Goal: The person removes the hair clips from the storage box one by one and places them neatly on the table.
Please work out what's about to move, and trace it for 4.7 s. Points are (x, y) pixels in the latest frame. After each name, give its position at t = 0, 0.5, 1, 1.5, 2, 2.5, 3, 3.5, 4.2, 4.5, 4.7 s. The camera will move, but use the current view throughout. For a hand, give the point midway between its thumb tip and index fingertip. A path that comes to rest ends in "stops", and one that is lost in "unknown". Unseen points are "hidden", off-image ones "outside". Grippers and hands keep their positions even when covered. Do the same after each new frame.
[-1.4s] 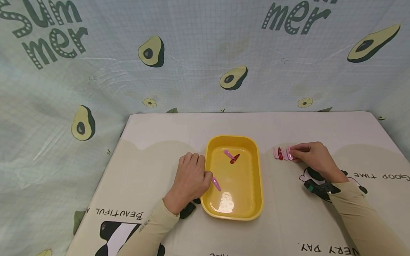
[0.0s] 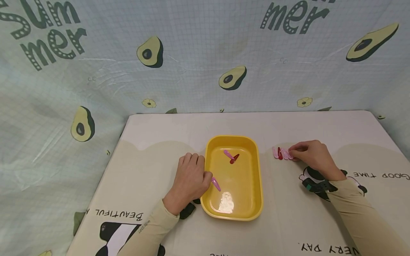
right hand: (287, 152) (287, 151) (288, 150) (284, 146) (275, 145) (264, 143) (251, 143) (236, 147) (218, 154) (214, 158) (212, 160)

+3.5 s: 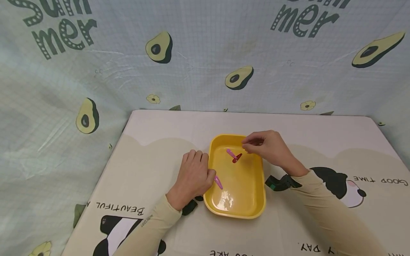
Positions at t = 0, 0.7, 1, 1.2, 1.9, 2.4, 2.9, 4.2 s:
right hand: (241, 146) (223, 153) (218, 156) (217, 158) (215, 167) (216, 171) (213, 175) (215, 179)

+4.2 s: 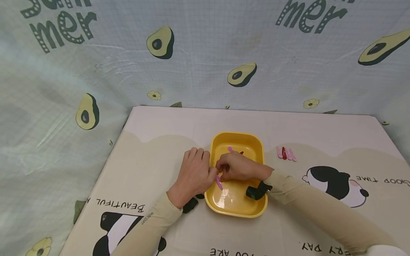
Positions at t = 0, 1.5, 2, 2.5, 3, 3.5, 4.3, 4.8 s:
bright pink hair clip: (219, 183) (215, 191) (215, 190) (216, 190) (216, 186) (218, 184) (220, 182) (221, 178)
right hand: (216, 177) (214, 182) (213, 187) (214, 188) (215, 185) (217, 183) (220, 181) (222, 177)

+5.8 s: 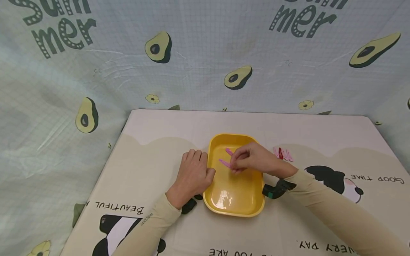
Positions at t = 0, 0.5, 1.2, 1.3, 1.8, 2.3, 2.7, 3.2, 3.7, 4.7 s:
bright pink hair clip: (226, 164) (235, 157) (247, 148) (249, 147) (262, 146) (275, 147) (283, 149) (289, 151) (292, 153) (296, 155)
right hand: (229, 165) (236, 160) (248, 152) (250, 151) (262, 149) (274, 150) (282, 153) (289, 154) (294, 155) (297, 157)

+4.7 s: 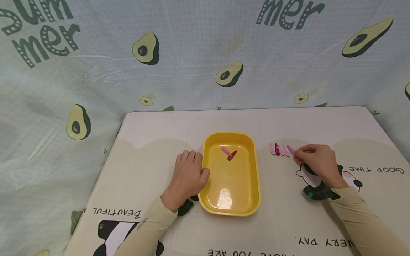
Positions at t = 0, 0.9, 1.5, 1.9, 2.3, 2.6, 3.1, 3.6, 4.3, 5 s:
right hand: (293, 153) (291, 152) (287, 151) (287, 149) (280, 145) (271, 141) (248, 136) (232, 139) (220, 146) (218, 148)

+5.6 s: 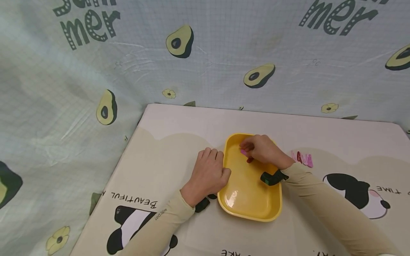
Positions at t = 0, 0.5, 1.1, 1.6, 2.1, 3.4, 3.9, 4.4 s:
bright pink hair clip: (244, 152) (243, 155) (243, 156) (242, 156) (241, 157) (245, 155) (263, 150) (286, 146)
right hand: (240, 151) (239, 155) (237, 157) (237, 158) (237, 157) (241, 151) (259, 146) (283, 142)

